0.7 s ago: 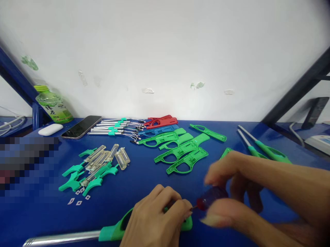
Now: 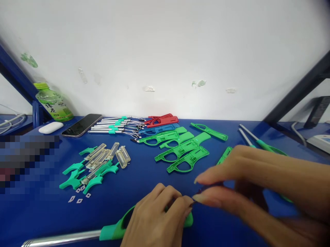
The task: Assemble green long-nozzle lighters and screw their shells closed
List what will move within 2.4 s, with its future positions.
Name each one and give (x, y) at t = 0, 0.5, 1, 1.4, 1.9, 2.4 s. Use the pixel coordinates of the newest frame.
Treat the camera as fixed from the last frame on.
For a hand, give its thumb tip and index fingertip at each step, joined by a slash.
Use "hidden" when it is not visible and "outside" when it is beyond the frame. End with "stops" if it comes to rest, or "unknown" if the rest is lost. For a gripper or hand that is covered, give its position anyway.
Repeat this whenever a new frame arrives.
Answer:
screwdriver with purple and red handle: (205, 193) (203, 204) (207, 197) (211, 192) (201, 197) (201, 203)
right hand: (201, 195)/(205, 190) (223, 210)/(203, 187) unknown

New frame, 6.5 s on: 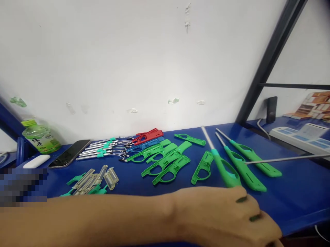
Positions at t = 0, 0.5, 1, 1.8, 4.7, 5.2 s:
assembled green long-nozzle lighter: (224, 169) (226, 155) (221, 161) stops
green lighter shell half: (203, 168) (203, 168) (203, 168) (203, 172) (179, 223) (179, 223)
left hand: outside (242, 180)/(250, 185) (137, 138)/(145, 134) (89, 167)/(93, 165) unknown

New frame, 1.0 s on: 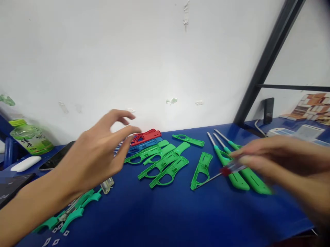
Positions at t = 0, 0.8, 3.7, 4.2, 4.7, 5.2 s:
green lighter shell half: (202, 170) (201, 174) (176, 226) (176, 226) (170, 226) (154, 226)
metal nozzle tube with teal collar and wires: hidden hidden hidden hidden (122, 230) (115, 231)
left hand: (132, 140)/(141, 135) (81, 171)/(86, 168) unknown

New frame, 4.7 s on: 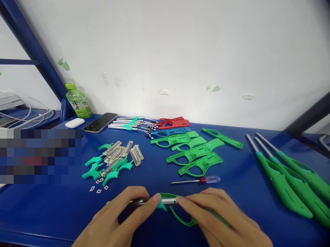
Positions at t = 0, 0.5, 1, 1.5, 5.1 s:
green lighter shell half: (187, 212) (191, 211) (193, 209) (192, 209) (199, 219)
metal nozzle tube with teal collar and wires: (155, 202) (151, 201) (145, 196) (145, 196) (141, 206)
left hand: (125, 210)/(157, 198) (144, 201)/(150, 201) (135, 195)/(155, 195) (135, 197)/(156, 193) (125, 170)/(123, 164)

